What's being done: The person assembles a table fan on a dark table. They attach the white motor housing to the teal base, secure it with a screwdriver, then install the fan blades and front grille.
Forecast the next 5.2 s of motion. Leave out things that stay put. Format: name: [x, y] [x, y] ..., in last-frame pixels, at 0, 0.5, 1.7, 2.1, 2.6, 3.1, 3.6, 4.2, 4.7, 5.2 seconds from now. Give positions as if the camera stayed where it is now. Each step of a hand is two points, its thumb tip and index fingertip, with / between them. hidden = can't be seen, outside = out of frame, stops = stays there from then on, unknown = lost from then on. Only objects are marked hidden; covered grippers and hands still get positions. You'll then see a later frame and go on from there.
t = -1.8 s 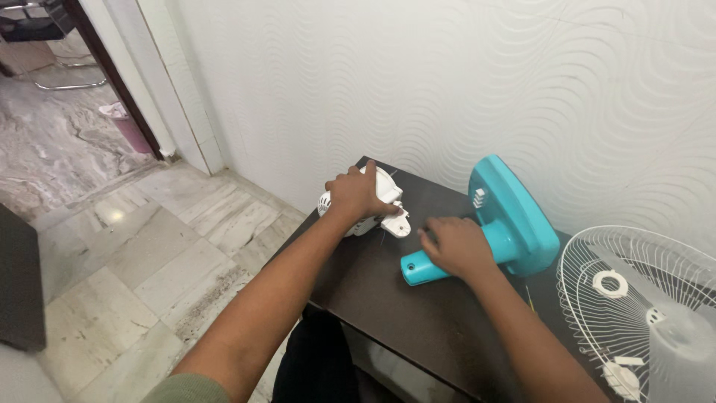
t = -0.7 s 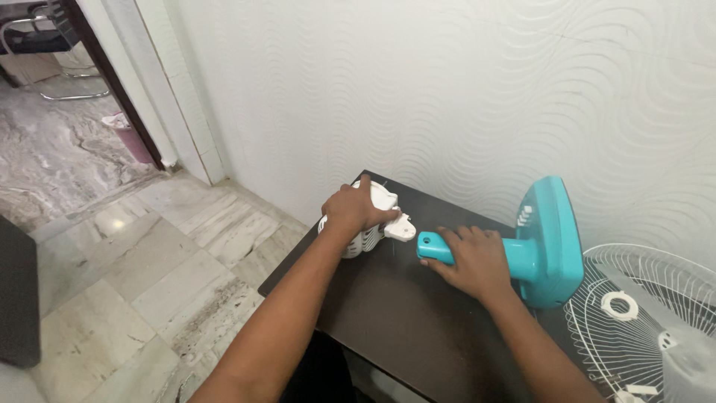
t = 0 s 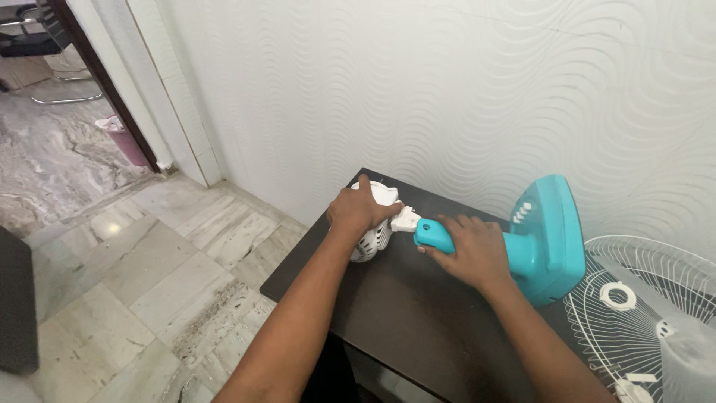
white fan motor housing: [367, 222] [366, 225] [375, 236] [362, 226] stops
teal fan base: [528, 246] [531, 243] [532, 255] [528, 251] [524, 249] [521, 246] [513, 236] stops
small metal screw: hidden hidden hidden hidden hidden hidden hidden hidden [631, 299] [425, 238]
left hand: [402, 210]/[360, 182] [401, 218]/[362, 186] [399, 268]/[411, 213] [401, 252]/[412, 220] [406, 246]/[413, 217] [405, 242]/[415, 212] [397, 253]/[407, 216] [392, 250]/[409, 214] [396, 252]/[406, 217] [400, 253]/[407, 218]
right hand: [422, 249]/[439, 218] [427, 256]/[439, 220] [424, 269]/[432, 240] [420, 267]/[426, 235] [420, 265]/[426, 232] [417, 270]/[428, 220] [605, 345]/[605, 331] [601, 369]/[599, 358] [643, 306]/[644, 299] [434, 235]/[432, 228]

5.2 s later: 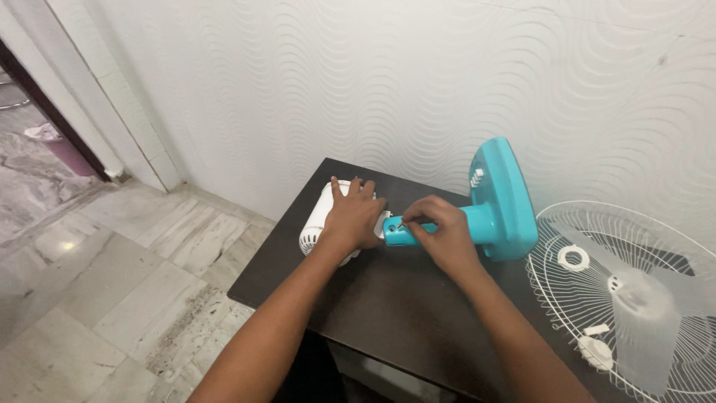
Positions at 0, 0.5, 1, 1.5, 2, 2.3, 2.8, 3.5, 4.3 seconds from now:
white fan motor housing: [335, 222] [335, 221] [334, 221] [334, 219] [337, 225] [337, 225] [337, 225] [337, 225] [356, 242]
left hand: [377, 243]/[380, 208] [377, 235]/[381, 208] [379, 240]/[380, 206] [377, 248]/[382, 205] [441, 286]/[445, 257] [531, 378]/[540, 339] [539, 373]/[548, 341] [403, 268]/[411, 238] [392, 261]/[383, 210]
right hand: [407, 223]/[405, 216] [394, 233]/[388, 224] [421, 253]/[422, 234] [565, 321]/[563, 315] [589, 393]/[610, 370] [619, 400]/[629, 383] [611, 391]/[631, 384] [540, 367]/[539, 339] [499, 323]/[498, 306]

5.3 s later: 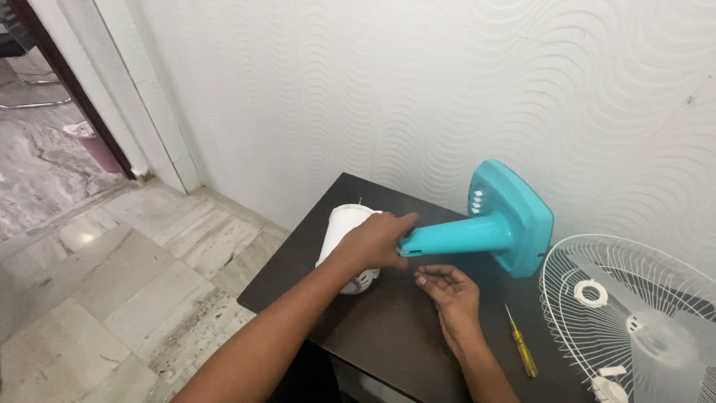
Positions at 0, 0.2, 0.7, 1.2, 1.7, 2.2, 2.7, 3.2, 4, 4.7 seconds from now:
white fan motor housing: [351, 247] [353, 252] [350, 258] [351, 255] [352, 257] [350, 259] [351, 256] [354, 256] [360, 261] [366, 260]
teal fan base: [494, 227] [490, 219] [481, 210] [483, 206] [484, 207] [484, 209] [483, 207] [489, 206] [497, 210] [502, 235]
small metal nut: [420, 273] [425, 277] [420, 270] [396, 244] [399, 239] [398, 239] [400, 238] stops
left hand: [405, 267]/[410, 233] [405, 258]/[401, 229] [398, 239]/[392, 216] [395, 231]/[391, 213] [397, 229]/[391, 212] [398, 229]/[393, 213] [398, 230]/[394, 212] [399, 232]/[393, 215] [402, 231]/[395, 213] [404, 228]/[396, 214]
right hand: [422, 282]/[427, 271] [429, 282]/[434, 271] [423, 275]/[427, 267] [398, 251]/[400, 242] [401, 242]/[404, 236] [401, 239]/[405, 234] [402, 242]/[404, 236] [404, 243]/[407, 236] [408, 239]/[408, 236] [417, 243]/[422, 236]

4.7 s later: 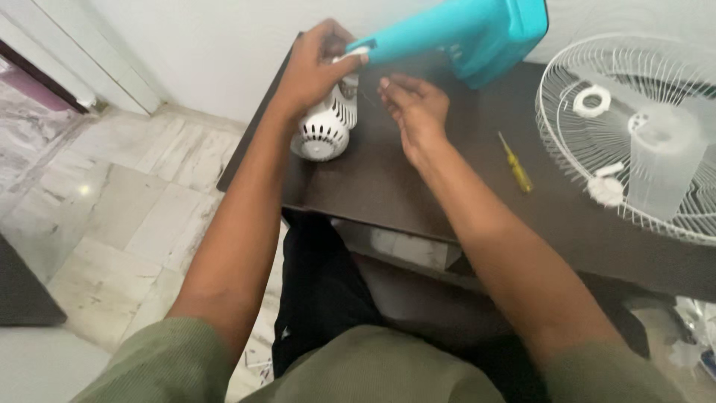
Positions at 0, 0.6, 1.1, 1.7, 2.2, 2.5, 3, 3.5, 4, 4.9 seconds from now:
teal fan base: [475, 25] [477, 5] [474, 8] [476, 3] [473, 9] [475, 7] [476, 3] [476, 7] stops
right hand: [385, 84]/[391, 76] [371, 85]/[376, 80] [367, 87]/[370, 85] [366, 84]/[365, 83] [361, 87]/[364, 87] [365, 82]/[356, 92] [368, 80]/[358, 93] [364, 77]/[365, 88] [373, 78]/[360, 92] [369, 93]/[364, 86]

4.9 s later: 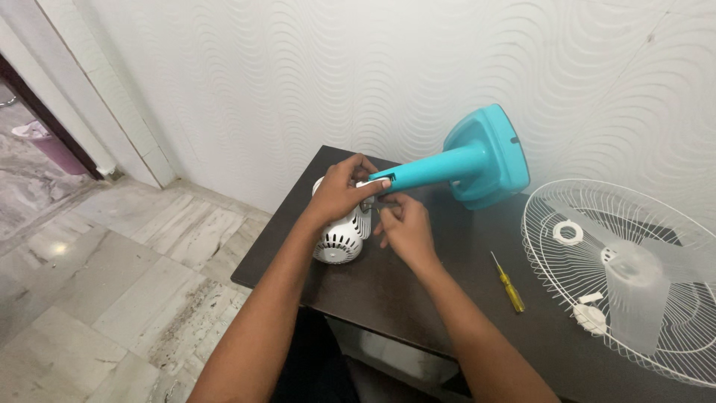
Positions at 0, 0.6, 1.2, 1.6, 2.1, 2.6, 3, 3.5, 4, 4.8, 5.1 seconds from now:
right hand: [385, 208]/[380, 201] [385, 208]/[380, 203] [386, 210]/[385, 195] [389, 214]/[387, 198] [389, 218]/[384, 195] [386, 217]/[384, 195] [379, 218]/[380, 200] [402, 210]/[396, 194] [393, 220]/[384, 196] [391, 222]/[385, 194] [387, 222]/[384, 193]

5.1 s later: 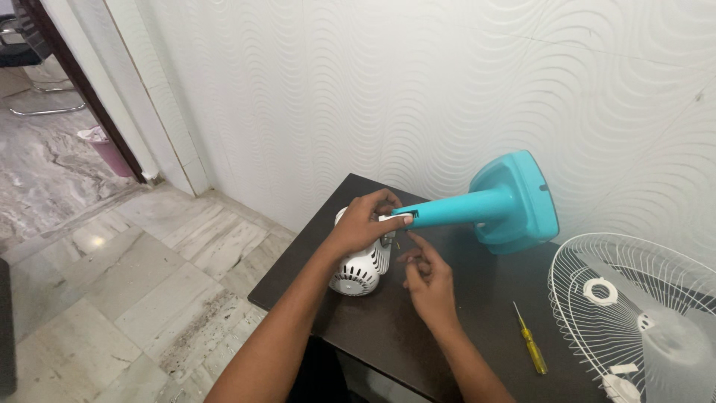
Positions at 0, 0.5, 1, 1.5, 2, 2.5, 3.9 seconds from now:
teal fan base: [498, 204] [500, 208] [504, 214] [505, 231] [512, 241] [510, 241] [506, 238]
yellow screwdriver: [530, 339] [530, 339] [517, 339] [504, 339] [460, 259] [446, 248] [420, 229]
left hand: [409, 222]/[399, 211] [412, 224]/[403, 212] [413, 240]/[399, 223] [418, 270]/[411, 242] [418, 274]/[417, 239] [414, 276]/[419, 231] [414, 275]/[421, 226]
right hand: [409, 262]/[408, 232] [403, 257]/[404, 236] [500, 328]/[502, 305] [494, 343]/[492, 324] [455, 268]/[452, 252] [439, 251]/[440, 239] [431, 214]/[427, 198]

